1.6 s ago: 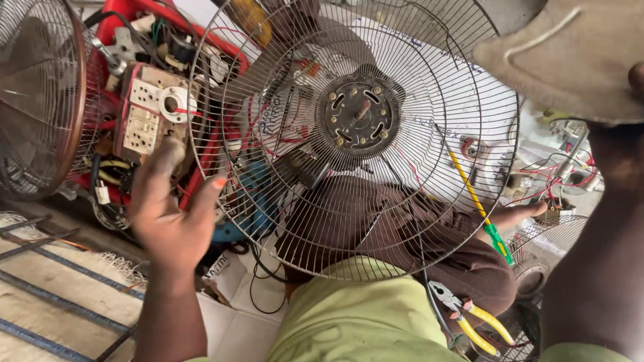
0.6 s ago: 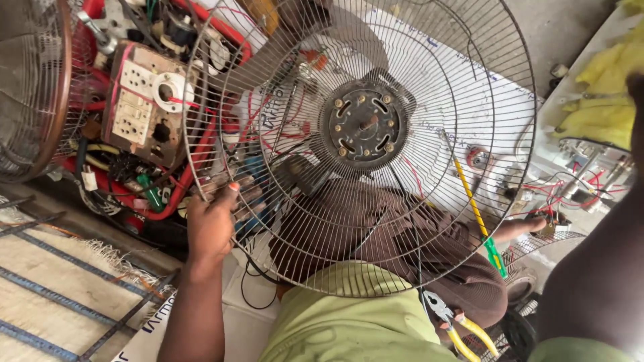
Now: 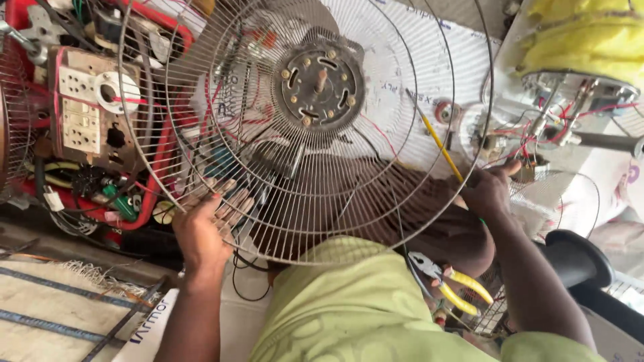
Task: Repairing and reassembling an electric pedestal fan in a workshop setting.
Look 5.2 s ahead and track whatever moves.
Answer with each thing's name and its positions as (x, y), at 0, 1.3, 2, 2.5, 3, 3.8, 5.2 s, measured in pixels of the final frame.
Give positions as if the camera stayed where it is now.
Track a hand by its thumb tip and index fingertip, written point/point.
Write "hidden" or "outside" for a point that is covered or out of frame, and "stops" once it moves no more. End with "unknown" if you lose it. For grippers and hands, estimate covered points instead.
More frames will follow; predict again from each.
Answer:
green-handled screwdriver with yellow shaft: (452, 164) (243, 292) (156, 264) (305, 120) (297, 126) (276, 140) (267, 132)
wire fan guard with dark motor hub: (318, 86) (309, 90) (310, 90) (297, 81) (303, 93) stops
left hand: (215, 195)/(212, 176) (322, 152)/(327, 104) (328, 158)/(337, 103) (321, 147)/(313, 94) (330, 144)/(317, 93) (327, 149)/(315, 97) (329, 151)/(314, 100)
right hand: (452, 183)/(467, 172) (494, 81)/(468, 69) (431, 79)/(428, 58) outside unknown

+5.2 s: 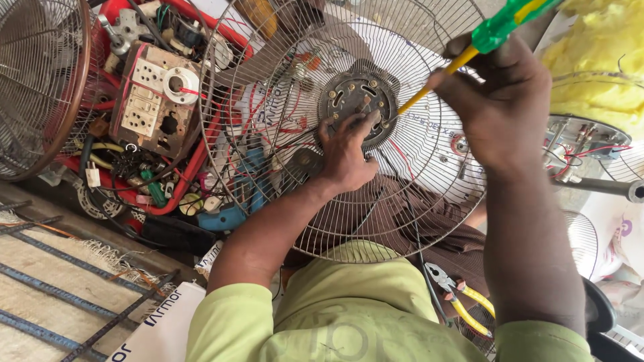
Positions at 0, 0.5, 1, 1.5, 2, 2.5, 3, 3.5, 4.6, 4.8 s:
green-handled screwdriver with yellow shaft: (471, 50) (472, 56) (476, 55) (473, 59) (478, 58) (466, 63) (550, 75) (486, 74) (432, 70) (430, 72)
left hand: (373, 161)/(373, 111) (382, 162)/(371, 110) (365, 144)/(350, 113) (366, 144)/(363, 126) (360, 139)/(373, 117) (392, 130)/(391, 114) (354, 113)/(356, 111) (317, 114)/(320, 115) (344, 150)/(351, 127) (346, 151)/(346, 125)
right hand: (441, 81)/(458, 54) (441, 80)/(463, 48) (439, 82)/(459, 53) (432, 86)/(455, 53) (432, 78)/(458, 59) (432, 86)/(449, 70) (606, 50)/(591, 42) (518, 66)/(499, 62) (448, 74)/(473, 30) (453, 67)/(472, 25)

